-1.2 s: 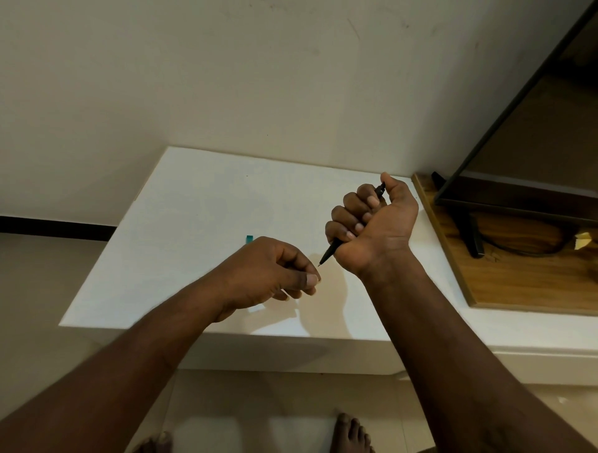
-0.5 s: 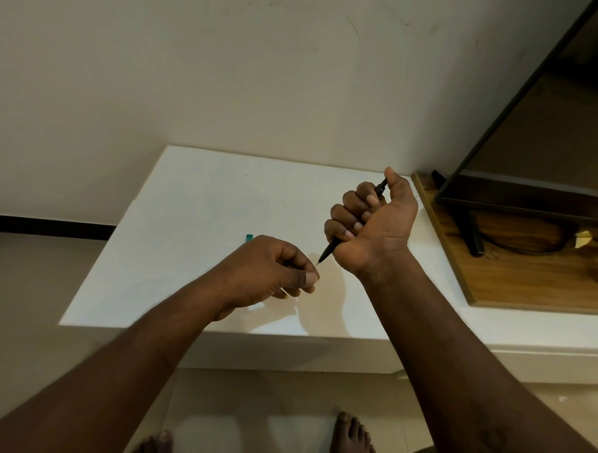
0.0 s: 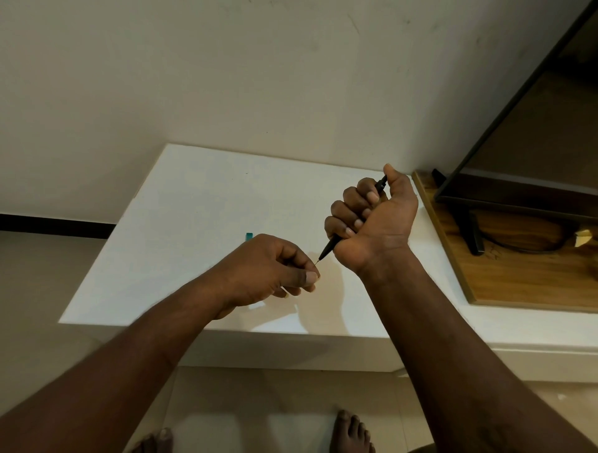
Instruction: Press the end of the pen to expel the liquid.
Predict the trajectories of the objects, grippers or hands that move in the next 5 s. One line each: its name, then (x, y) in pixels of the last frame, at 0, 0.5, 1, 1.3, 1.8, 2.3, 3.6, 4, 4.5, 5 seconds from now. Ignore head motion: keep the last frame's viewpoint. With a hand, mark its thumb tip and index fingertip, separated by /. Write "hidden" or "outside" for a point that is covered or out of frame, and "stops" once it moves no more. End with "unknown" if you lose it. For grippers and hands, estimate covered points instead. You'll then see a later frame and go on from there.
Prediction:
black mechanical pen: (353, 219) (355, 218) (359, 219) (365, 218) (365, 218) (365, 218) (363, 218) (357, 220) (352, 222) (348, 221)
left hand: (313, 273)/(317, 274) (313, 271)/(316, 273) (311, 273)/(315, 274) (301, 268)/(307, 271) (302, 242)/(310, 272) (303, 238)/(311, 275) (305, 234)/(312, 276) (305, 230)/(315, 272) (304, 228)/(315, 271) (301, 228)/(313, 270)
right hand: (380, 170)/(373, 204) (381, 173)/(374, 204) (389, 173)/(377, 205) (399, 178)/(384, 206) (398, 177)/(383, 205) (395, 176)/(384, 204) (392, 178)/(382, 203) (385, 179)/(376, 206) (379, 180)/(370, 209) (380, 173)/(357, 205)

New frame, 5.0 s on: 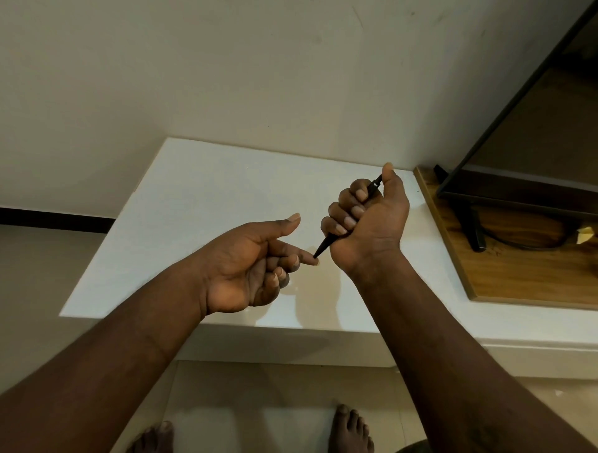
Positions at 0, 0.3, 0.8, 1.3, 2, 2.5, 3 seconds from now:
black mechanical pen: (349, 216) (325, 210) (307, 224) (294, 240) (290, 248) stops
left hand: (302, 222)/(315, 265) (302, 236)/(306, 253) (302, 248)/(296, 257) (280, 245)/(271, 255) (260, 265)/(251, 221) (266, 260)/(255, 216) (265, 260)/(253, 214)
right hand: (382, 168)/(359, 199) (331, 180)/(305, 194) (308, 192)/(289, 202) (281, 245)/(297, 251) (280, 249)/(299, 246) stops

